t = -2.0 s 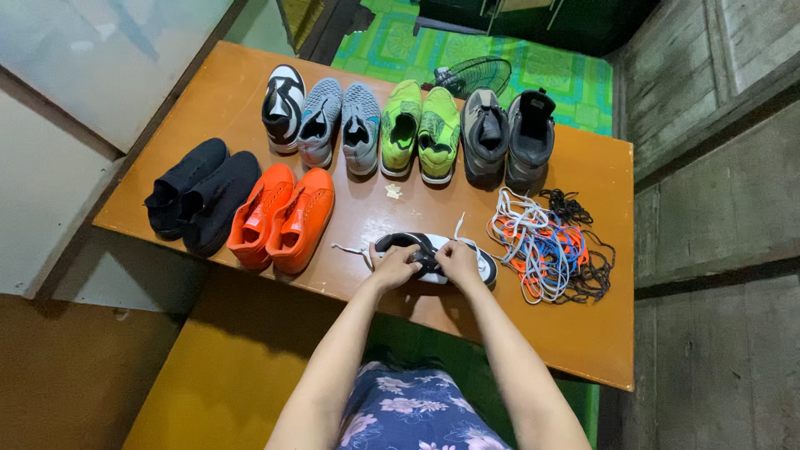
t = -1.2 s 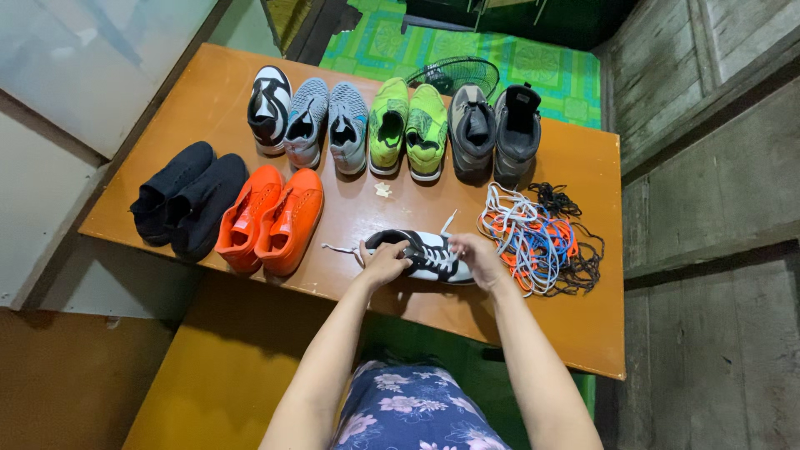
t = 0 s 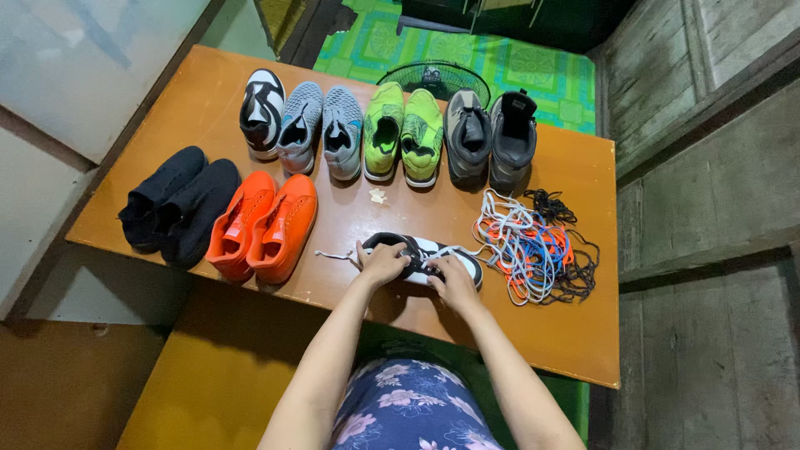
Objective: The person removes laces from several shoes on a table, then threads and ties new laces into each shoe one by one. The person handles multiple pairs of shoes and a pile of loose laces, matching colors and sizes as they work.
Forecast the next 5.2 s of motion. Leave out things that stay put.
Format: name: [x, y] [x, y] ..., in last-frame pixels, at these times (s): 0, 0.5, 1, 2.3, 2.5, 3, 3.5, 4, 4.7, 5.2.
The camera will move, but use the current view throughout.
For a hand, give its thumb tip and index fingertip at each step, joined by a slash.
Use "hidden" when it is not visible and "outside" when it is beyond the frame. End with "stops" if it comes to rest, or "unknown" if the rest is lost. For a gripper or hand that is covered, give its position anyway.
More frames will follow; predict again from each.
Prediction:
white shoelace: [432, 257] [430, 260] [429, 259] [432, 261] [436, 261] [448, 257] [444, 255] [447, 255] [429, 257] [453, 254]
left hand: [408, 260]/[407, 247] [406, 257]/[408, 248] [400, 253]/[403, 250] [395, 274]/[400, 272] [397, 273]/[400, 271] [395, 265]/[396, 259] [325, 217]/[321, 216] [404, 245]/[402, 237] [407, 269]/[412, 259] [404, 267]/[408, 260]
right hand: [430, 280]/[430, 265] [430, 273]/[435, 247] [428, 273]/[431, 251] [441, 259]/[440, 258] [453, 252]/[449, 248] [620, 230]/[620, 222] [665, 227]/[686, 218] [565, 213]/[567, 206] [443, 262]/[441, 258] [694, 209]/[701, 209]

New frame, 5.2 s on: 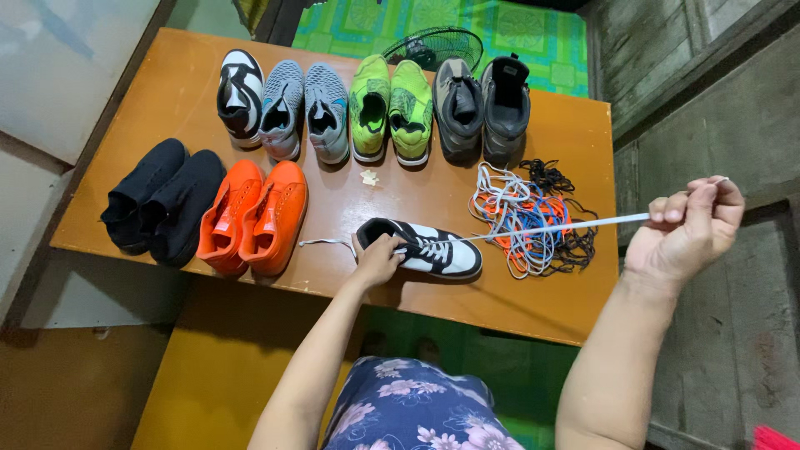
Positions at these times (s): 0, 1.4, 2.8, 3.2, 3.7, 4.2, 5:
white shoelace: [451, 243] [422, 249] stops
right hand: [704, 184]/[711, 184] [424, 256]/[429, 252] [422, 258]/[427, 253] [418, 258]/[423, 254] [415, 260]/[415, 263] [415, 257]/[418, 258] [413, 255]/[418, 252]

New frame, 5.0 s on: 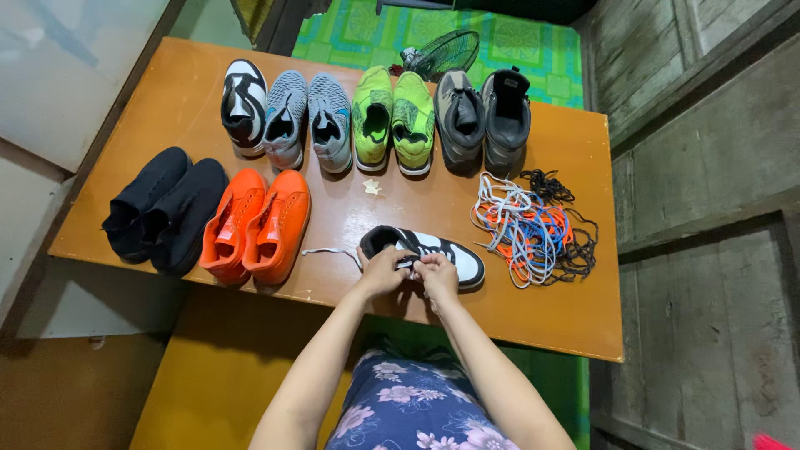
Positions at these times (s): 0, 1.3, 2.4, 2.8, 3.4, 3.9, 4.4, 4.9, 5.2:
left hand: [407, 271]/[412, 260] [406, 246]/[406, 249] [413, 260]/[409, 262] [415, 258]/[403, 259] [413, 255]/[408, 259] [406, 244]/[402, 243] [297, 181]/[291, 183] [391, 251]/[391, 250] [398, 257]/[394, 255]
right hand: [416, 262]/[421, 260] [432, 259]/[428, 255] [421, 269]/[426, 261] [420, 269]/[425, 261] [421, 270]/[426, 259] [429, 269]/[426, 255] [446, 265]/[442, 254] [436, 270]/[438, 257] [436, 270]/[438, 257]

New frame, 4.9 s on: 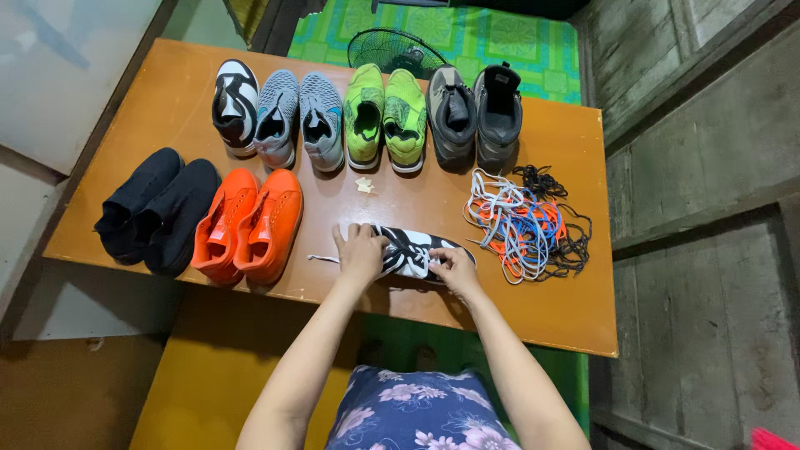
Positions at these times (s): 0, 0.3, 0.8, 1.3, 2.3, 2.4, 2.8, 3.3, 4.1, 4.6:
white shoelace: [412, 257] [414, 257] [416, 256] [415, 256] [416, 258] [414, 255] [410, 254] [416, 252] [442, 250] [422, 239]
left hand: [383, 249]/[383, 248] [390, 255]/[387, 253] [387, 248]/[386, 253] [389, 255]/[388, 253] [390, 247]/[387, 251] [389, 238]/[389, 243] [354, 209]/[360, 209] [364, 198]/[372, 204] [394, 245]/[404, 237] [385, 238]/[384, 237]
right hand: [430, 267]/[432, 255] [430, 267]/[431, 254] [432, 267]/[432, 255] [430, 264]/[432, 254] [430, 265]/[432, 256] [429, 267]/[432, 257] [429, 264]/[433, 255] [432, 264]/[435, 255] [606, 203]/[584, 197] [513, 209]/[506, 200]

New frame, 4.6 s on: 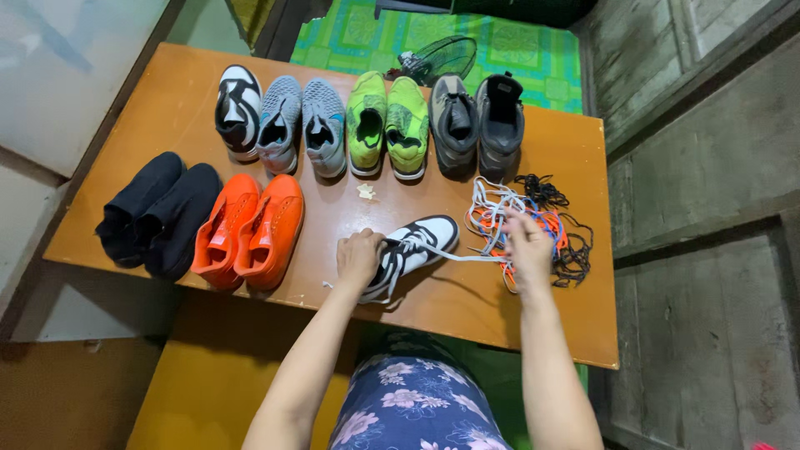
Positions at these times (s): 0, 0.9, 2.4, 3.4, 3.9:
white shoelace: [421, 247] [399, 248] [394, 248] [405, 246] [404, 246]
right hand: [513, 219]/[506, 210] [407, 250]/[407, 245] [394, 250]/[398, 248] [391, 254]/[394, 256] [391, 259]/[392, 252]

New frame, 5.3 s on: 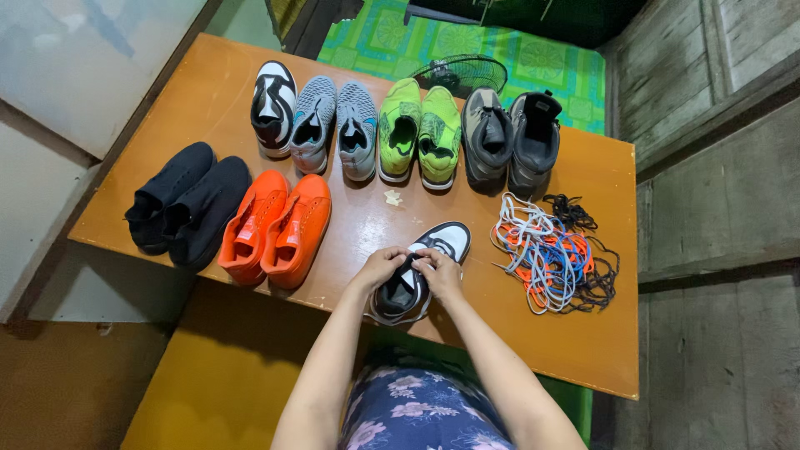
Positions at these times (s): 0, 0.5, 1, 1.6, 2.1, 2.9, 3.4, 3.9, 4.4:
right hand: [416, 264]/[418, 255] [417, 264]/[420, 255] [416, 261]/[418, 251] [418, 263]/[422, 254] [413, 263]/[422, 255] [419, 266]/[424, 262] [419, 263]/[422, 267] [416, 265]/[418, 269] [406, 283]/[419, 268]

